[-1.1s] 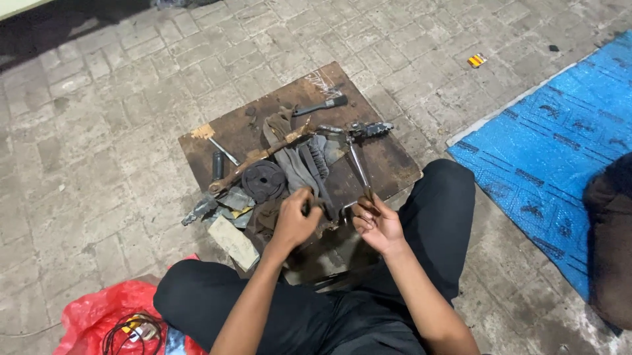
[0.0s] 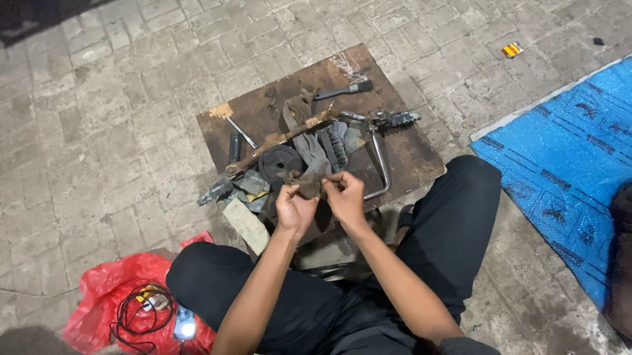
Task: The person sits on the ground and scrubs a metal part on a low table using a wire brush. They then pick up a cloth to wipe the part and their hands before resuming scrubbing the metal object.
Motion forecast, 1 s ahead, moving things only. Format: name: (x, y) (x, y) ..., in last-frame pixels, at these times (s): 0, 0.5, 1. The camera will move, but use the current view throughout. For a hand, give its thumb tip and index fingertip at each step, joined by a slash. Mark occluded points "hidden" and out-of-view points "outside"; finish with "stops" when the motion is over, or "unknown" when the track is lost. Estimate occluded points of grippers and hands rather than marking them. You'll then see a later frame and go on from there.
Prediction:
right hand: (325, 181)/(325, 180) (353, 166)/(354, 171) (324, 172)/(327, 170)

